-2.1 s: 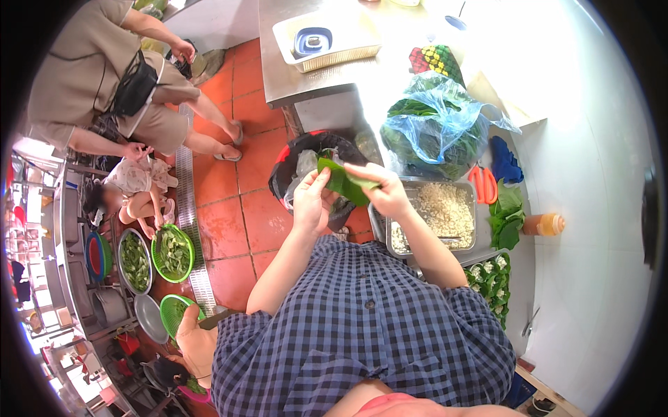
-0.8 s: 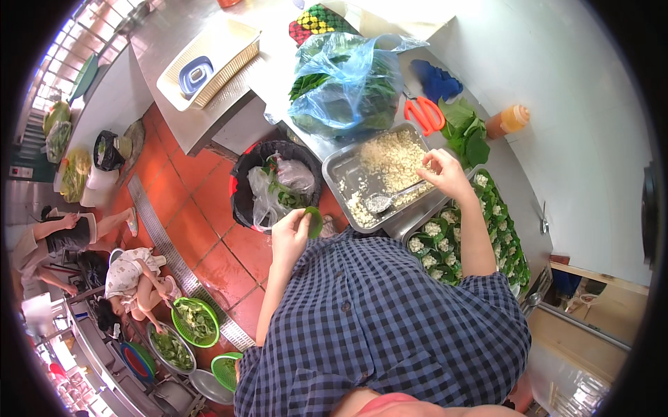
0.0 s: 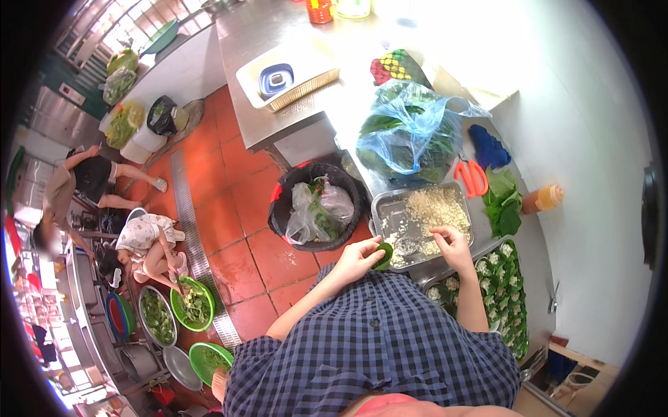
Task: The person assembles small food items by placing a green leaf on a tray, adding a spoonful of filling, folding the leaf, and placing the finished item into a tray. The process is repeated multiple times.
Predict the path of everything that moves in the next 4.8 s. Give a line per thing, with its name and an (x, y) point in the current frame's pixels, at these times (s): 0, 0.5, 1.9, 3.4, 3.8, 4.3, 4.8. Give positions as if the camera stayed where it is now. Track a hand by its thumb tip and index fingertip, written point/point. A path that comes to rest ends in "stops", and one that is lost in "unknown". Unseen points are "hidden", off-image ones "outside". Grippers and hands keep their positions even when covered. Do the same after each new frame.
green leaf: (383, 255) (385, 255) (395, 247) (377, 262) (375, 264) (376, 249) (394, 238)
metal spoon: (423, 232) (428, 216) (425, 228) (437, 244) (427, 248) (420, 252) (418, 246)
left hand: (382, 253)/(383, 250) (384, 252)/(385, 245) (392, 246)/(389, 245) (377, 259)/(378, 258) (374, 259)/(378, 257) (376, 245)/(376, 243) (389, 236)/(389, 238)
right hand: (435, 236)/(432, 234) (451, 227)/(446, 223) (448, 228)/(444, 225) (446, 254)/(446, 250) (440, 256)/(436, 253) (447, 248)/(438, 250) (434, 261)/(435, 254)

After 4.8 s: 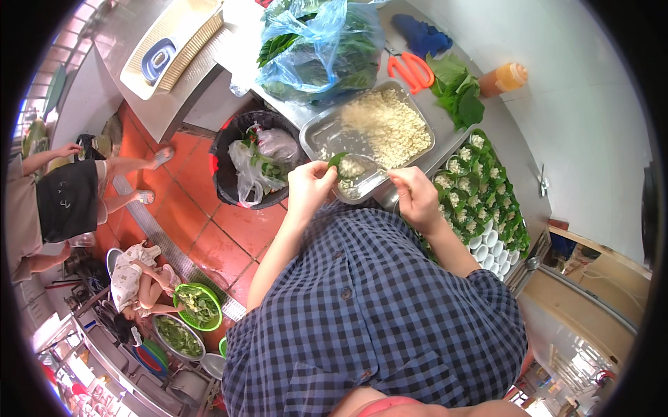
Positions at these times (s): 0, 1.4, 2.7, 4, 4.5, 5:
green leaf: (340, 167) (416, 224) hidden hidden hidden hidden
green leaf: hidden (473, 109) (473, 109) (375, 138) (363, 170) (368, 196)
left hand: (334, 167)/(335, 169) (408, 209)/(404, 202) (376, 164)/(355, 177) (354, 151)/(356, 136) (345, 149)/(355, 147) (363, 186)/(364, 181)
right hand: (395, 181)/(392, 172) (427, 220)/(426, 211) (422, 173)/(421, 168) (382, 167)/(382, 152) (377, 171)/(372, 149) (369, 191)/(368, 170)

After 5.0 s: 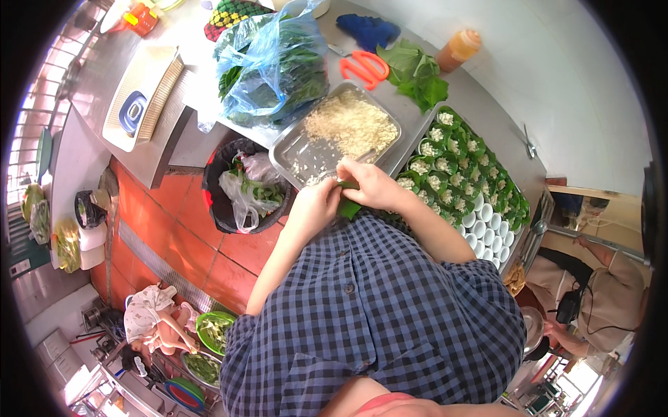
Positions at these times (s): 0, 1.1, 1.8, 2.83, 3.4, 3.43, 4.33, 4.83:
green leaf: (348, 199) (301, 201) (302, 202) (307, 183) (315, 180) (315, 179) stops
metal spoon: (344, 168) (344, 168) (343, 126) (359, 166) (353, 158) (352, 158) (337, 184) (354, 148)
left hand: (339, 191)/(339, 186) (299, 196)/(296, 197) (298, 196)/(296, 199) (293, 185)/(296, 184) (301, 185)/(303, 184) (299, 184)/(302, 183) (302, 178)/(307, 181) (302, 179)/(306, 180)
right hand: (346, 194)/(340, 175) (360, 153)/(361, 156) (357, 135)/(351, 126) (380, 153)/(371, 157) (371, 167)/(366, 161) (369, 169)/(365, 164) (363, 188)/(358, 181) (374, 164)/(372, 155)

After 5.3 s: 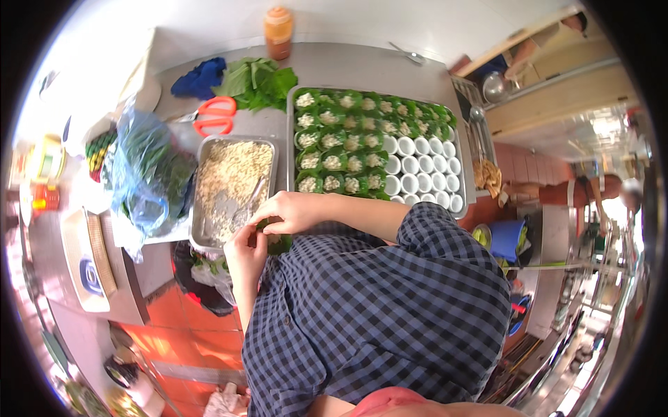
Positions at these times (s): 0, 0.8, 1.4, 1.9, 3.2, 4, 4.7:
green leaf: (274, 236) (461, 130) (446, 132) hidden hidden hidden hidden
green leaf: hidden hidden (281, 85) (275, 89) (237, 236) (253, 235) (244, 264)
left hand: (260, 230)/(258, 229) (268, 213)/(268, 208) (268, 223)/(267, 217) (265, 230)/(260, 250) (226, 236)/(223, 227) (248, 236)/(245, 228) (237, 260)/(235, 259)
right hand: (269, 230)/(256, 224) (467, 134)/(468, 132) (460, 133)/(462, 132) (287, 88)/(291, 76) (243, 225)/(230, 219) (255, 223)/(245, 211) (268, 187)/(268, 176)

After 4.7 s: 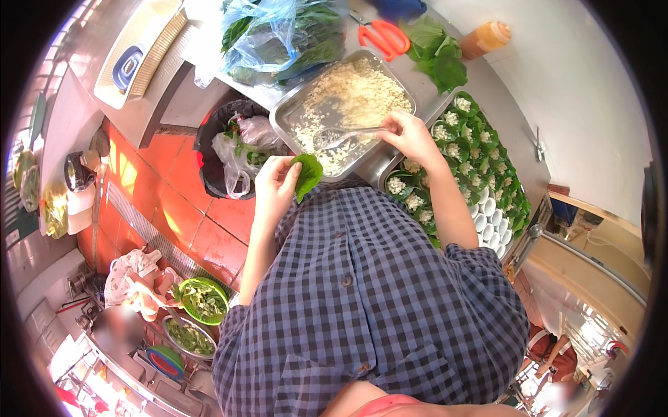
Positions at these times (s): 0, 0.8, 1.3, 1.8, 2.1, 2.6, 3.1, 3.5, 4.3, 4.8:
green leaf: (307, 175) (293, 170) (291, 156) (310, 149) (325, 148) (321, 146) (380, 188) (490, 196) hidden hidden
metal spoon: (348, 133) (337, 113) (346, 127) (360, 128) (340, 146) (363, 124) (364, 132) stops
left hand: (298, 165)/(296, 162) (285, 162)/(284, 161) (282, 154)/(283, 156) (298, 150)/(297, 149) (309, 148)/(308, 145) (307, 145)/(308, 145) (364, 171)/(362, 166) (373, 158)/(373, 148) (351, 160)/(334, 182) (337, 165)/(332, 166)
right hand: (381, 133)/(387, 125) (350, 116)/(345, 113) (368, 128)/(367, 130) (388, 118)/(376, 122) (362, 154)/(356, 144) (378, 130)/(379, 117) (379, 177)/(373, 156) (484, 195)/(486, 191) (485, 156)/(484, 160) (432, 71)/(444, 65)

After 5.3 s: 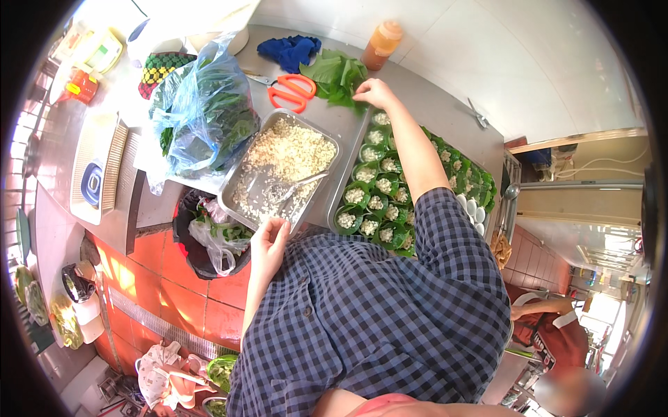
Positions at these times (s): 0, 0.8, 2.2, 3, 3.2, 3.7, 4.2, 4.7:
large green leaf: (353, 95) (277, 195) (273, 204) (222, 234) (215, 235) (194, 250) (198, 283) (199, 285)
orange-handled scissors: (288, 91) (288, 91) (288, 91) (287, 88) (302, 83) (306, 191) (246, 266) (244, 271)
left hand: (287, 225)/(286, 227) (274, 205)/(255, 185) (265, 209)/(263, 197) (218, 241)/(214, 235) (213, 242)/(209, 236) (195, 257)/(189, 250) (191, 285)/(183, 283) (192, 293)/(185, 288)
right hand: (354, 99)/(358, 94) (294, 217)/(282, 202) (285, 201)/(279, 191) (302, 96)/(289, 71) (313, 91)/(303, 69) (316, 211)/(289, 176) (246, 282)/(231, 259) (245, 288)/(236, 267)

